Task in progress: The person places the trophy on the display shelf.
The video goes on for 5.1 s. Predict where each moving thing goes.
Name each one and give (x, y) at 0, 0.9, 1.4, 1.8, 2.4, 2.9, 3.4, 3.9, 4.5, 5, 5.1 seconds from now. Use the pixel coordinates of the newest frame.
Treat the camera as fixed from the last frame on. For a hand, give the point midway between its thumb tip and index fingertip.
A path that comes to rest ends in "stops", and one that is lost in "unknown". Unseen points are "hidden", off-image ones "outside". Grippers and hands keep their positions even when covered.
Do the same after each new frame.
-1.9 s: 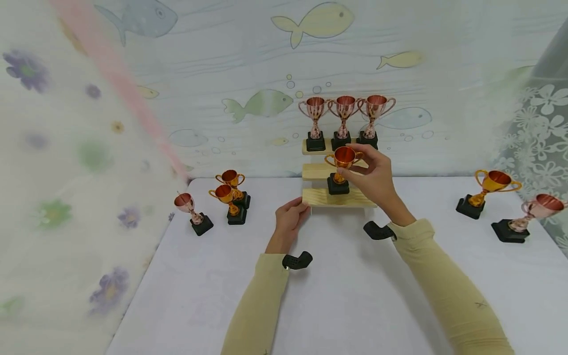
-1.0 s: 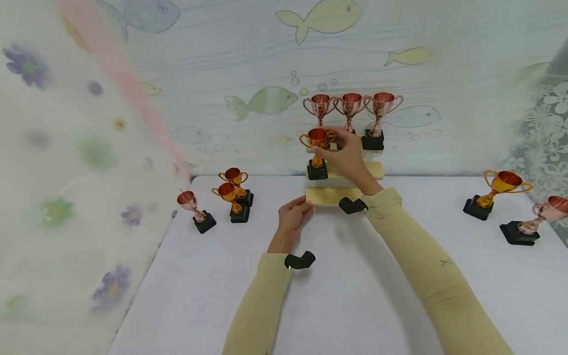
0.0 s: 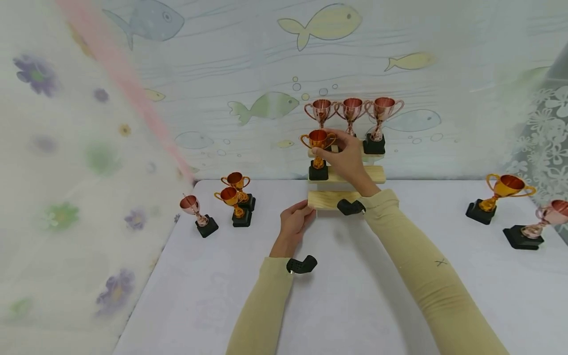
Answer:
rose-gold trophy: (538, 226) (538, 226) (538, 226) (538, 226) (538, 226) (538, 226) (538, 226) (540, 232) (528, 241) (490, 231) (481, 231)
right hand: (316, 140) (316, 141) (329, 150) (368, 163) (479, 182) outside (564, 204) (555, 211) (534, 218) (489, 215) (481, 215)

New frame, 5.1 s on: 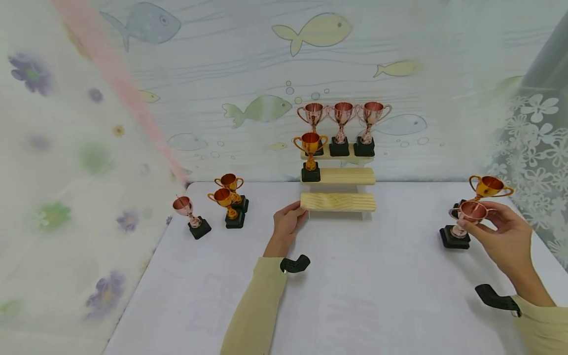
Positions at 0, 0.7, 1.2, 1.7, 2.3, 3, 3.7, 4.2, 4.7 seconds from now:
rose-gold trophy: (463, 226) (414, 210) (391, 198) (369, 181) (354, 163) (343, 157) stops
right hand: (464, 214) (415, 199) (394, 183) (373, 166) (355, 147) (340, 142) (338, 139) (339, 143) (363, 165)

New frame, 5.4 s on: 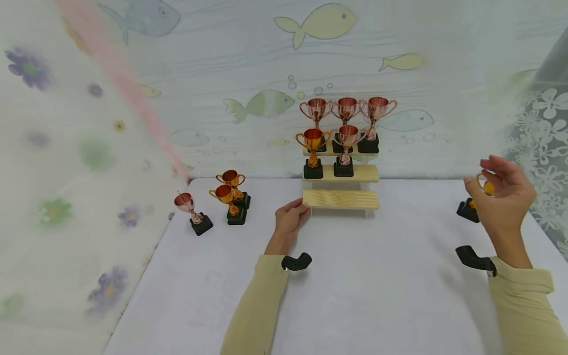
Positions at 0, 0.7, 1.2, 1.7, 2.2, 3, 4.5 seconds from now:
wide gold trophy: (479, 198) (479, 198) (479, 198) (482, 200) (479, 202) (441, 202) (382, 163)
right hand: (471, 168) (517, 179) (498, 183) (490, 186) (484, 188) (446, 190) (384, 150)

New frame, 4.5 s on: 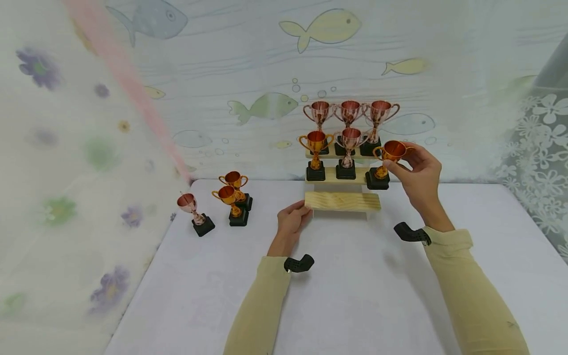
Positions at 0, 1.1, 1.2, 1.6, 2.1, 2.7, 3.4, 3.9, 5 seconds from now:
wide gold trophy: (385, 166) (375, 156) stops
left hand: (305, 203) (305, 204) (305, 203) (305, 204) (305, 204) (304, 205) (283, 236) (232, 250) (180, 204)
right hand: (387, 153) (374, 140) (374, 139) (374, 140) (373, 141) (395, 156) (380, 206) (376, 206) (375, 206)

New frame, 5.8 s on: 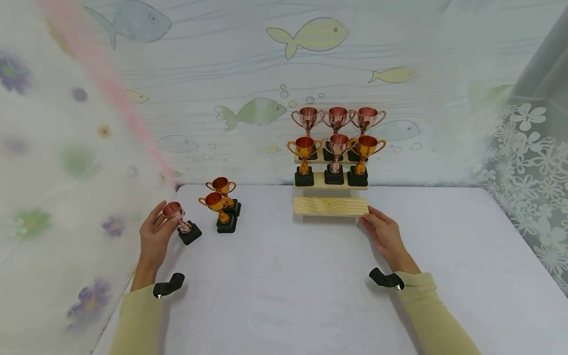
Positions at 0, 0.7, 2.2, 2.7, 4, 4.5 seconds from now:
small rose-gold trophy: (182, 223) (181, 226) (267, 236) (309, 222) (360, 192) (359, 191)
left hand: (169, 209) (174, 218) (264, 224) (307, 211) (364, 180) (363, 177)

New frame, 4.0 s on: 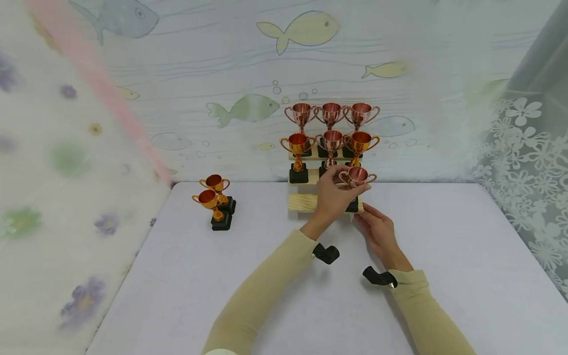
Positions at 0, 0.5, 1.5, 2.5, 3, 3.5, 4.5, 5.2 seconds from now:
small gold trophy: (215, 210) (215, 210) (215, 210) (215, 210) (215, 210) (214, 211) (217, 213) (246, 216)
left hand: (357, 177) (357, 174) (331, 196) (188, 223) (198, 206) (205, 200) (212, 204) (242, 208)

